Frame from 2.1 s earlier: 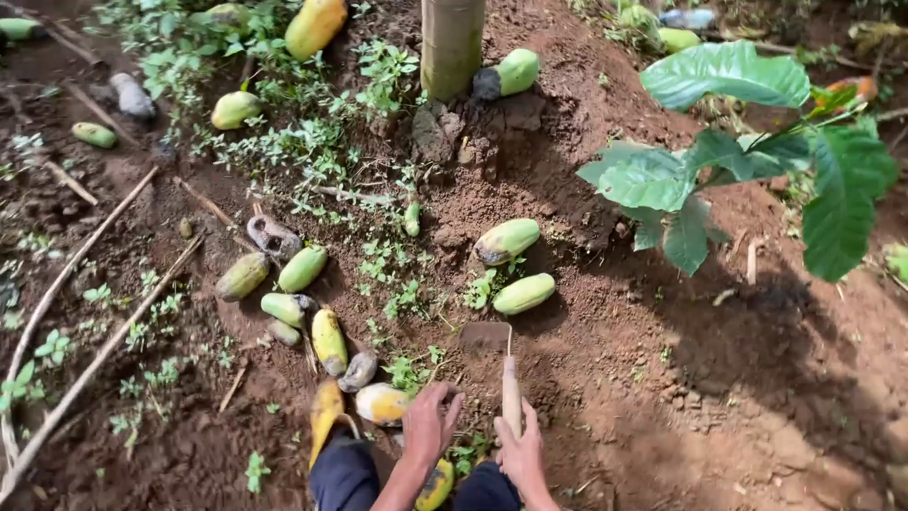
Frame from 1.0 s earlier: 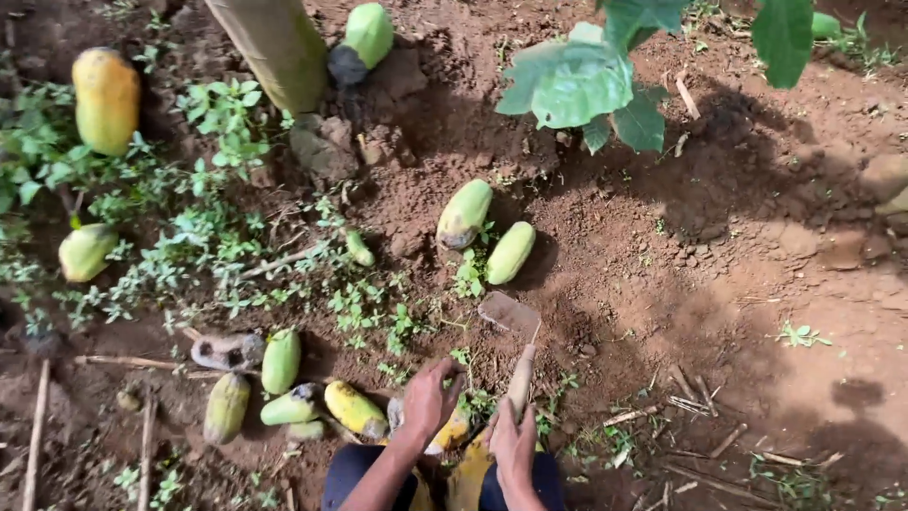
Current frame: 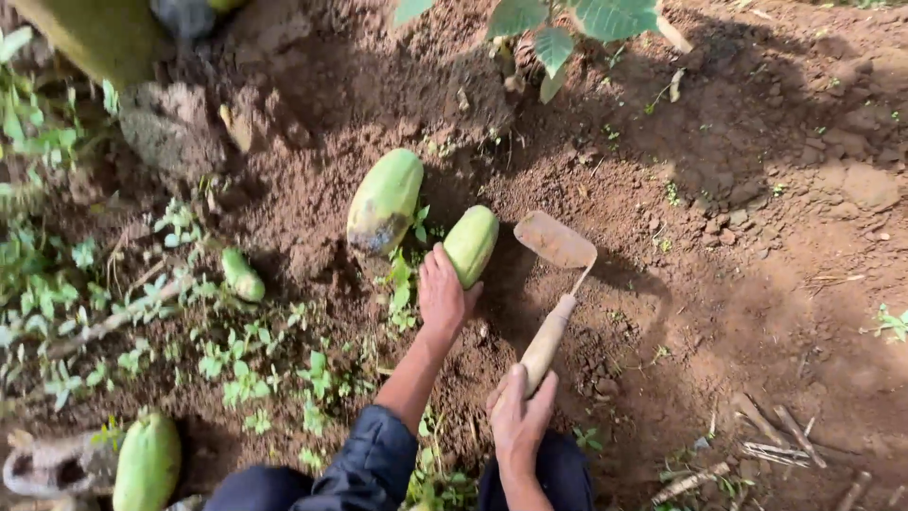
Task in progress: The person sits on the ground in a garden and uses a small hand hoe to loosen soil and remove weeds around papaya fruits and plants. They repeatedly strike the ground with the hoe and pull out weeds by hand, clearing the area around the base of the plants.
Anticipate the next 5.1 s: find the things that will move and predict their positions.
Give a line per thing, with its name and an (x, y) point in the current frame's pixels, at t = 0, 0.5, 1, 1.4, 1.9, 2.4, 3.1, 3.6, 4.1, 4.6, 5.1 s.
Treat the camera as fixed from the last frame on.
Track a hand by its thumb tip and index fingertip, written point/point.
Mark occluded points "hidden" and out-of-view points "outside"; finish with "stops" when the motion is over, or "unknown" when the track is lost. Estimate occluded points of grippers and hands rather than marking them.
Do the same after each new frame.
small hand hoe with wooden handle: (565, 307) (584, 306) (529, 310) (540, 304) (549, 291) (485, 213) (480, 205) (477, 259) (487, 281) (489, 306) (477, 241)
slender green papaya: (468, 247) (502, 356) outside stops
green papaya with a dark rotten end: (384, 202) (384, 202) (389, 196) (409, 247) (547, 378) hidden hidden hidden hidden hidden hidden
leafy green weed clump: (403, 284) (403, 284) (403, 284) (403, 284) (403, 284) (403, 284) (403, 284) (403, 284) (403, 284) (422, 293) (411, 304)
left hand: (479, 286)/(438, 244) (502, 395)/(480, 327) (412, 237)/(353, 191) (423, 289)/(367, 238) (514, 393)/(512, 363) (431, 350)/(434, 347) (397, 335)/(403, 330) (432, 350)/(443, 324) (445, 344)/(436, 306) (434, 347)/(418, 309) (416, 344)/(409, 313)
right hand: (519, 366)/(519, 379) (533, 368)/(537, 373) (504, 378)/(502, 386) (510, 366)/(507, 375) (502, 363)/(510, 364) (467, 265)/(467, 274) (458, 262)/(463, 269) (470, 315)/(473, 322) (465, 354)/(484, 343) (460, 375)/(481, 365) (451, 312)/(468, 305)

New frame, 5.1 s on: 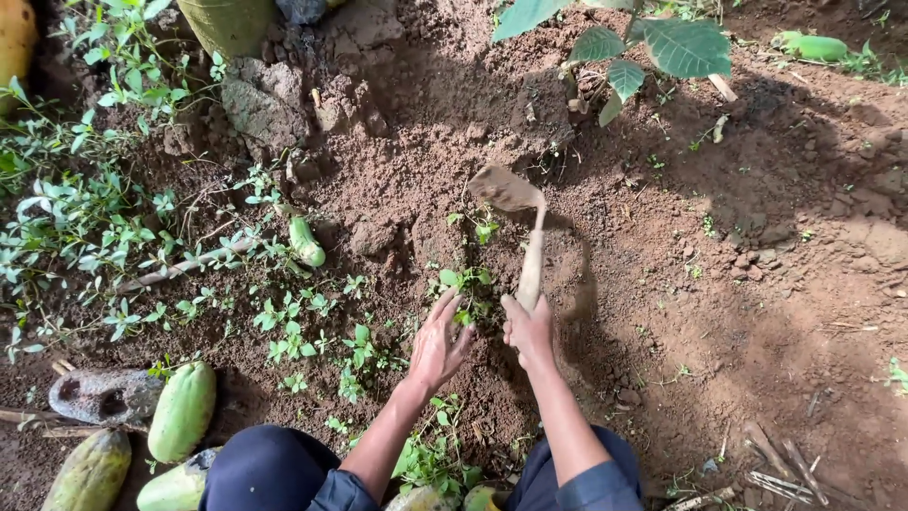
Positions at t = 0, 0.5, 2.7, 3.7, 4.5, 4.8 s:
small hand hoe with wooden handle: (536, 238) (522, 283) (526, 332) (518, 355) (498, 317) (487, 324)
leafy green weed clump: (467, 288) (460, 298) (446, 321) (445, 329) (434, 326) (437, 332)
right hand: (505, 300)/(518, 298) (512, 357)/(524, 346) (492, 392)/(504, 389) (486, 418)/(504, 420) (487, 382)/(504, 374) (484, 387)/(499, 377)

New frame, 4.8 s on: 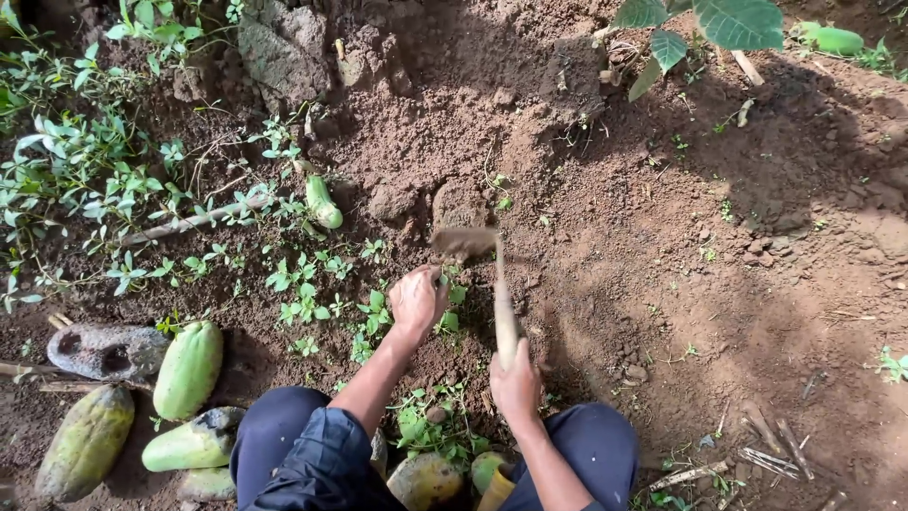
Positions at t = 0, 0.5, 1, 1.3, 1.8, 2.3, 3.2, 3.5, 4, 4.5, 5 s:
small hand hoe with wooden handle: (501, 291) (490, 316) (501, 306) (493, 317) (495, 329) (499, 348) (558, 268) (532, 307) (513, 327) (498, 333) (502, 341)
leafy green weed clump: (448, 298) (447, 306) (442, 315) (439, 317) (434, 327) (429, 328) (431, 314) (430, 311) (428, 313) hidden hidden
left hand: (441, 277)/(437, 273) (441, 283)/(430, 285) (437, 286)/(426, 295) (427, 291)/(422, 302) (417, 298)/(423, 306) (417, 295)/(425, 299) (431, 310)/(435, 303) (414, 303)/(430, 295) (416, 301)/(430, 299) (429, 302)/(425, 282) (405, 325)/(420, 278)
right hand: (495, 353)/(511, 344) (482, 384)/(496, 380) (479, 376)/(503, 367) (479, 391)/(495, 391) (472, 401)/(488, 402) (467, 413)/(481, 412) (511, 329)/(535, 328) (495, 367)/(514, 361) (479, 393)/(495, 396) (469, 403)/(484, 401) (471, 409)/(488, 403)

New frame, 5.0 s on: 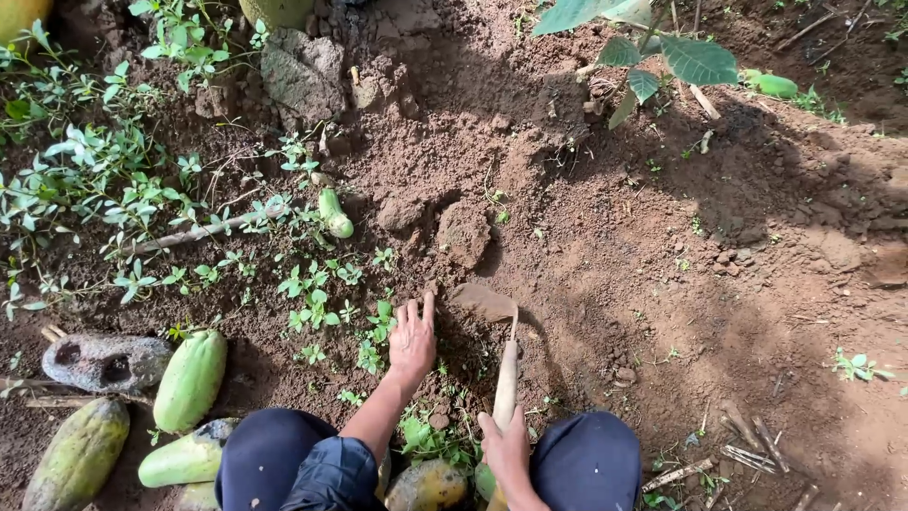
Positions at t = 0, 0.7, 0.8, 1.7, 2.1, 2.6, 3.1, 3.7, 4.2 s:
small hand hoe with wooden handle: (509, 348) (511, 355) (517, 344) (477, 351) (472, 354) (469, 382) (493, 396) (459, 367) (446, 294)
left hand: (413, 336)/(427, 291) (414, 329)/(415, 330) (415, 326)/(417, 323) (423, 345)/(404, 308) (408, 360)/(410, 340) (413, 334)/(413, 327) (401, 343)/(401, 357) (392, 348)/(385, 362) (396, 370)/(391, 368)
right hand: (482, 413)/(497, 408) (474, 419)/(487, 416) (478, 405)/(492, 400) (458, 422)/(473, 420) (452, 425)/(475, 414) (444, 452)/(471, 441) (456, 459)/(466, 461) (433, 436)/(450, 432) (423, 363)/(446, 352)

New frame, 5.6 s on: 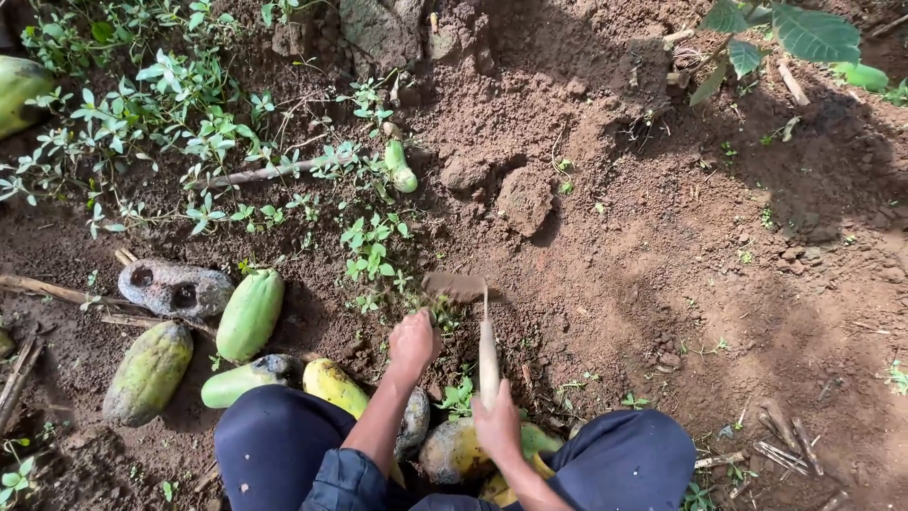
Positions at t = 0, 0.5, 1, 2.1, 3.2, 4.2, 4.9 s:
small hand hoe with wooden handle: (487, 328) (494, 342) (489, 338) (449, 290) (502, 312) (487, 367) (569, 307)
left hand: (424, 323)/(427, 324) (425, 327)/(430, 333) (429, 320)/(428, 328) (436, 351)/(433, 347) (455, 353)/(447, 355) (462, 378)/(461, 384) (469, 357)/(461, 369)
right hand: (474, 396)/(488, 390) (480, 408)/(494, 404) (476, 409)/(490, 403) (455, 358)/(468, 345) (499, 377)/(515, 366) (509, 431)/(522, 408) (538, 377)/(552, 373)

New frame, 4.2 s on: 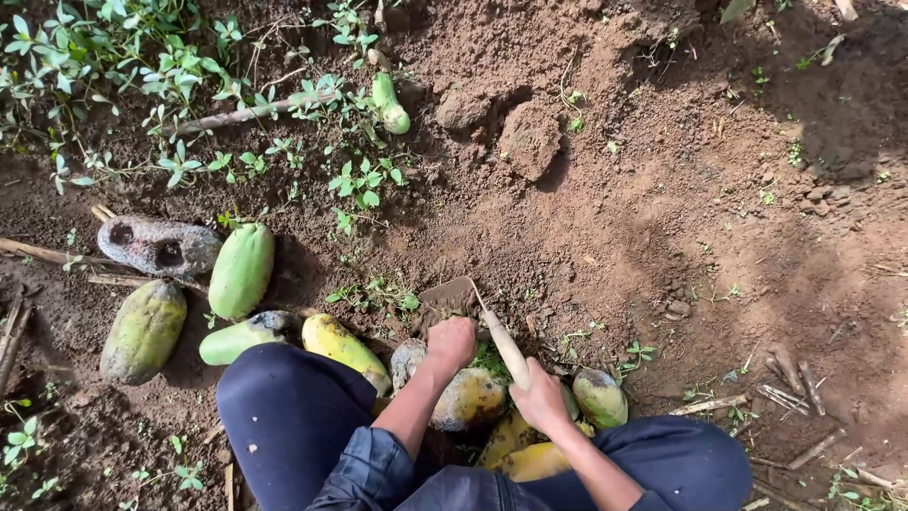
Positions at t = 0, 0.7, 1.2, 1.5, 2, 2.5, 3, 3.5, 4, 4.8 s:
small hand hoe with wooden handle: (490, 319) (576, 257) (557, 303) (523, 306) (492, 254) (506, 199) (487, 192) (454, 201) (433, 228) (435, 236)
broad-leaved weed sprig: (360, 183) (360, 183) (360, 183) (360, 183) (360, 183) (360, 183) (353, 176) (352, 204) (351, 232) (331, 232)
left hand: (464, 331)/(463, 336) (471, 309)/(463, 321) (480, 297)/(475, 294) (473, 285)/(473, 280) (450, 245)/(444, 237) (470, 208)/(469, 215) (384, 183)/(369, 165) (373, 214)/(372, 221) (354, 259)/(351, 267) (338, 242)/(334, 238)
right hand: (512, 382)/(526, 360) (542, 329)/(556, 324) (553, 384)/(569, 364) (548, 386)/(561, 356) (529, 318)/(532, 302) (508, 276)/(514, 268) (476, 263)/(495, 254) (432, 270)/(458, 262) (397, 303)/(430, 297) (397, 305)/(427, 302)

